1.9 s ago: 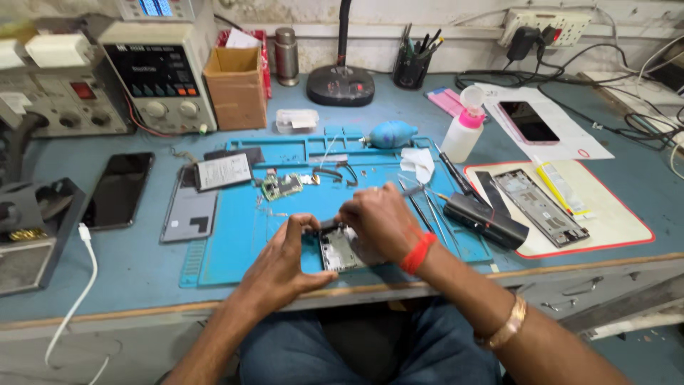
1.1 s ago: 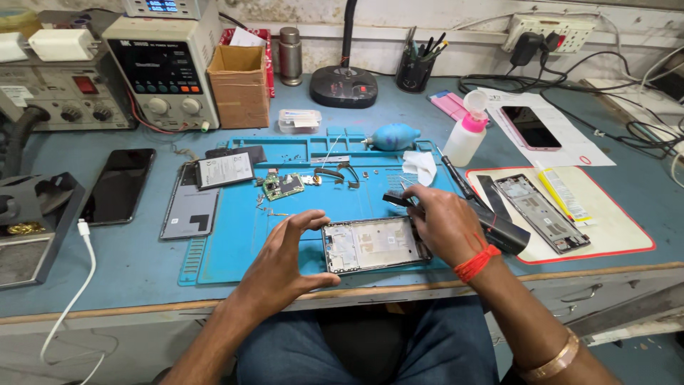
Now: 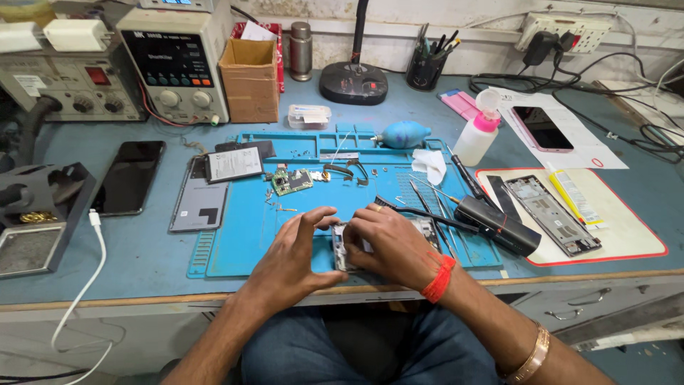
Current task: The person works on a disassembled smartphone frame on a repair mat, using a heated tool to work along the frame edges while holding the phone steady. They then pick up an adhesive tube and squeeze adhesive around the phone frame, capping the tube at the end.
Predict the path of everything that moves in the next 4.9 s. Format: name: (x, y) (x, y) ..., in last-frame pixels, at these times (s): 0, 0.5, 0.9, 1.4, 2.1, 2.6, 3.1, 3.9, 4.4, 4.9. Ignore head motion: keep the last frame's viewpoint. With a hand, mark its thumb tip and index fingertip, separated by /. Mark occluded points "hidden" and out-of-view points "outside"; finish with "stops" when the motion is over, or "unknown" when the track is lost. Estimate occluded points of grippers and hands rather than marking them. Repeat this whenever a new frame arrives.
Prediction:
yellow and white adhesive tube: (575, 198) (575, 198) (575, 198) (575, 198) (575, 198) (575, 198) (575, 198) (575, 198) (558, 191) (569, 157)
small white tube cap: (549, 167) (549, 167) (549, 167) (549, 167) (549, 167) (549, 167) (549, 167) (545, 168) (543, 169) (505, 131)
left hand: (344, 280)/(330, 209) (344, 276)/(340, 225) (345, 280)/(351, 249) (248, 218)/(260, 224) (253, 215)/(269, 216) (297, 246)/(290, 244) (288, 237)/(298, 244) unknown
right hand: (349, 252)/(353, 242) (366, 237)/(365, 236) (348, 262)/(342, 269) (365, 260)/(351, 259) (293, 267)/(292, 258) (322, 239)/(322, 232) (309, 251)/(307, 237) (441, 215)/(440, 199) (546, 206)/(575, 194) (579, 169)/(573, 160)

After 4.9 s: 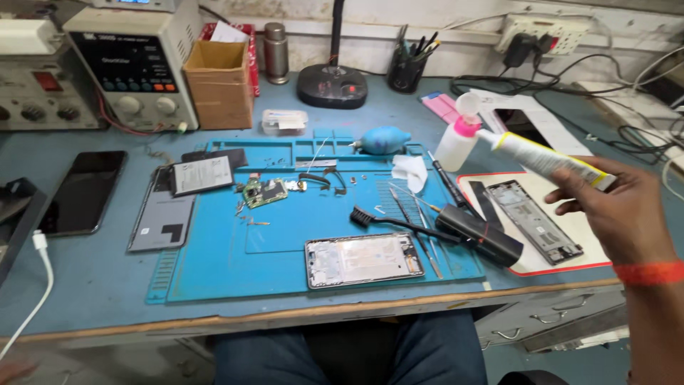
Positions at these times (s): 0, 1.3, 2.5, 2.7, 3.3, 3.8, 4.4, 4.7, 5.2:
yellow and white adhesive tube: (550, 161) (390, 216) (403, 211) (397, 212) (398, 213) (405, 210) (417, 207) (400, 227) (401, 233)
small white tube cap: (485, 136) (327, 233) (341, 241) (339, 239) (335, 244) (330, 237) (311, 239) (265, 263) hidden
left hand: (72, 359)/(61, 329) (328, 229)/(334, 225) (340, 234)/(348, 253) (342, 240)/(344, 245) (354, 248)/(351, 230) (340, 248)/(353, 233) (329, 251)/(333, 239) (276, 286)/(279, 271) (318, 305)/(319, 243)
right hand: (560, 173)/(554, 164) (419, 223)/(411, 208) (428, 209)/(422, 205) (423, 209)/(415, 204) (426, 205)/(418, 201) (433, 202)/(423, 203) (446, 193)/(433, 193) (419, 223)/(415, 213) (417, 232)/(417, 218)

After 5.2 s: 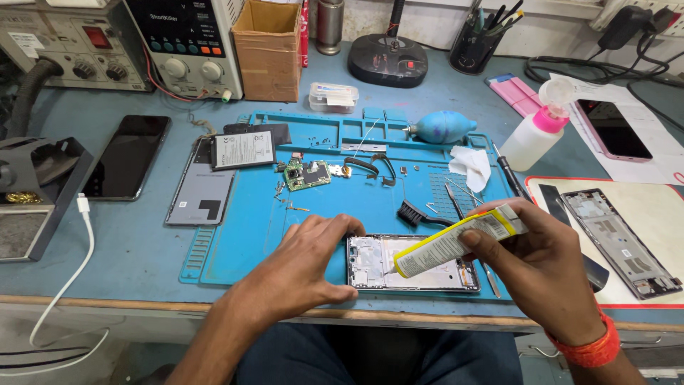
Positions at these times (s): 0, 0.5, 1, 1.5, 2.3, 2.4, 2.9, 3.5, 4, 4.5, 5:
yellow and white adhesive tube: (457, 242) (449, 251) (445, 257) (440, 270) (440, 268) (440, 268) (442, 267) (442, 267) (443, 265) (525, 220) (530, 213)
right hand: (470, 238)/(472, 221) (458, 251)/(462, 228) (452, 257)/(458, 229) (446, 276)/(450, 246) (449, 272)/(455, 244) (449, 274)/(455, 244) (449, 270)/(457, 242) (450, 271)/(458, 241) (450, 268)/(458, 238) (536, 219)/(544, 194) (536, 209)/(546, 194)

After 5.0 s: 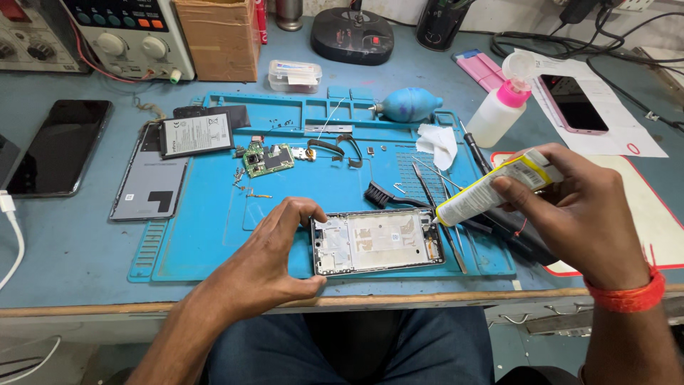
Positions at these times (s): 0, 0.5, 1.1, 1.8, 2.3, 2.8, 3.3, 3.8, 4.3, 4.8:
yellow and white adhesive tube: (496, 189) (489, 192) (491, 192) (493, 191) (493, 192) (489, 193) (495, 192) (508, 177) (425, 210) (410, 209)
left hand: (319, 281)/(317, 219) (318, 282)/(318, 221) (318, 282)/(318, 221) (319, 283)/(318, 221) (318, 283)/(319, 221) (319, 283)/(318, 220) (319, 280)/(318, 217) (324, 280)/(324, 210) (329, 285)/(331, 201) (330, 284)/(338, 198)
right hand: (501, 185)/(511, 169) (494, 188)/(503, 170) (495, 186)/(503, 169) (496, 184)/(504, 170) (497, 185)/(507, 169) (493, 186)/(503, 171) (501, 185)/(510, 170) (525, 163)/(534, 153) (444, 202)/(449, 184) (425, 207)/(434, 186)

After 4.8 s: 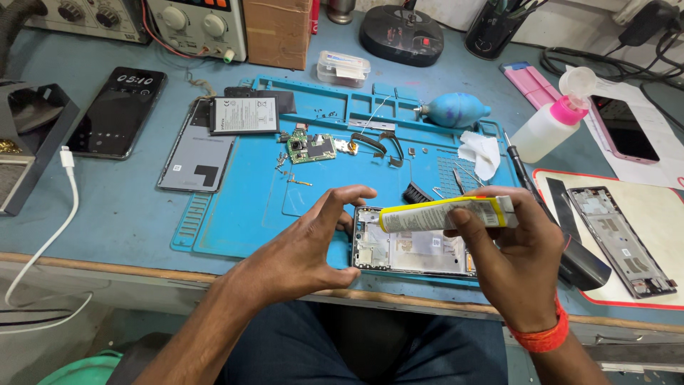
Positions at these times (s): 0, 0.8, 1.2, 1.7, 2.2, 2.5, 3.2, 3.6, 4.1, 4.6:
right hand: (461, 214)/(472, 195) (444, 214)/(457, 195) (444, 213)/(457, 193) (448, 211)/(461, 191) (443, 219)/(457, 199) (441, 217)/(455, 198) (441, 219)/(453, 199) (444, 219)/(457, 198) stops

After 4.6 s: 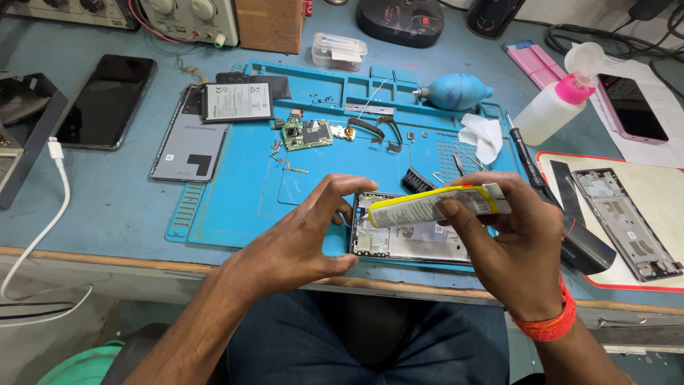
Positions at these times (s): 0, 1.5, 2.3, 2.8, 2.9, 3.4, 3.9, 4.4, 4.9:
yellow and white adhesive tube: (436, 205) (461, 204) (462, 181) (460, 181) (461, 182) (452, 184) (450, 180) (448, 176) (445, 173)
open smartphone frame with silver interior: (415, 228) (419, 226) (422, 216) stops
left hand: (351, 265)/(371, 186) (359, 257)/(369, 170) (360, 246)/(367, 155) (361, 246)/(366, 155) (362, 247)/(367, 155) (365, 247)/(362, 147) stops
right hand: (445, 206)/(460, 182) (475, 201)/(494, 176) (476, 177)/(493, 152) (472, 178)/(491, 151) (471, 179)/(490, 151) (461, 183)/(480, 150) (457, 179)/(476, 145) (450, 176)/(470, 143) (447, 170)/(466, 137)

